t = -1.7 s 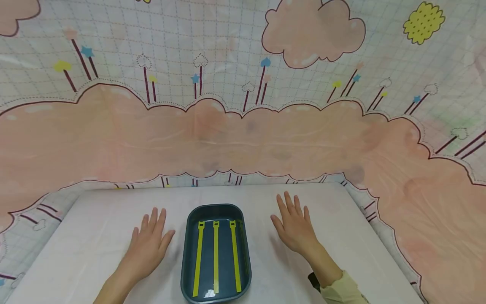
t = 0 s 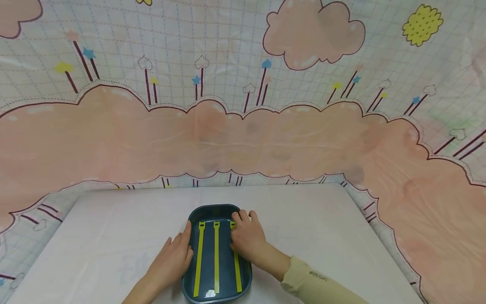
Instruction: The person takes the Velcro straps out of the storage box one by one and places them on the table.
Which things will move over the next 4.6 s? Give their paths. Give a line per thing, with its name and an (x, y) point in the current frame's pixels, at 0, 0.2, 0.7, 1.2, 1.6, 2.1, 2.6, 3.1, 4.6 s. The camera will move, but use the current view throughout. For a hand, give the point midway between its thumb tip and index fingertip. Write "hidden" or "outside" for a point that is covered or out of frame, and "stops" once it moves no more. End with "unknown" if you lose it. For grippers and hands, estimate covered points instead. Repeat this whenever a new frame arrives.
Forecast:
yellow Velcro strap: (236, 258) (236, 258) (233, 250) (236, 250) (240, 238) (258, 228) (265, 245) (266, 253) (268, 255)
right hand: (231, 240) (232, 242) (227, 239) (232, 236) (237, 229) (253, 221) (260, 235) (258, 243) (254, 226)

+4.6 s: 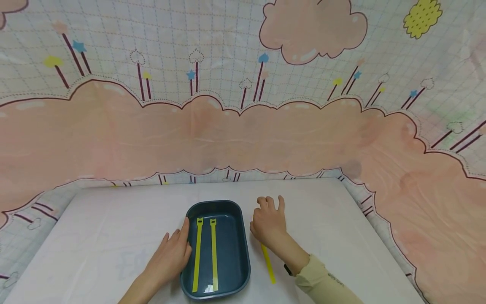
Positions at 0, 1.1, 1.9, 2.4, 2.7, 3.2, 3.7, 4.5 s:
yellow Velcro strap: (214, 254) (214, 254) (214, 254) (216, 258) (216, 260) (225, 257) (230, 249) (237, 227)
right hand: (251, 222) (224, 222) (216, 238) (214, 242) (213, 244) (217, 243) (218, 239) (231, 223)

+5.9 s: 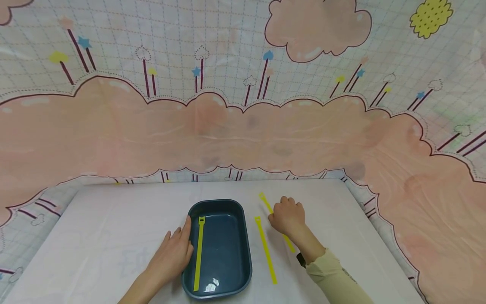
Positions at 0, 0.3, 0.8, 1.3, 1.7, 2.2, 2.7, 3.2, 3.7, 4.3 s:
yellow Velcro strap: (278, 223) (281, 226) (288, 241) (283, 245) stops
right hand: (271, 218) (275, 222) (280, 233) (276, 236) (277, 237) (277, 236) (273, 217) (248, 212) (223, 216) (205, 227)

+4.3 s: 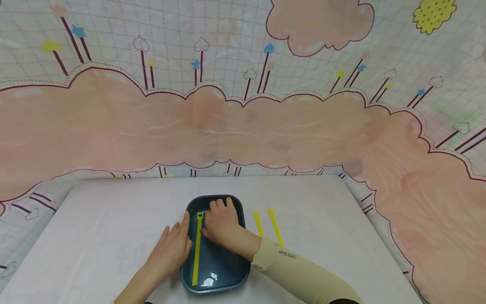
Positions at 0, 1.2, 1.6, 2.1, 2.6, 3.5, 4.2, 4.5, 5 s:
yellow Velcro strap: (197, 248) (196, 249) (197, 250) (216, 245) (217, 245) (221, 235) (237, 217) (254, 210) (279, 213)
right hand: (203, 222) (193, 226) (193, 230) (199, 238) (200, 239) (207, 227) (228, 211) (247, 204) (275, 205)

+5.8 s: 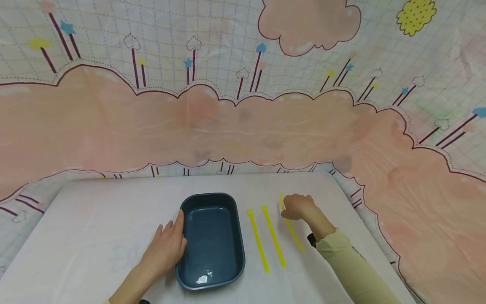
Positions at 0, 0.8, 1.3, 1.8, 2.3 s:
yellow Velcro strap: (289, 223) (291, 236) stops

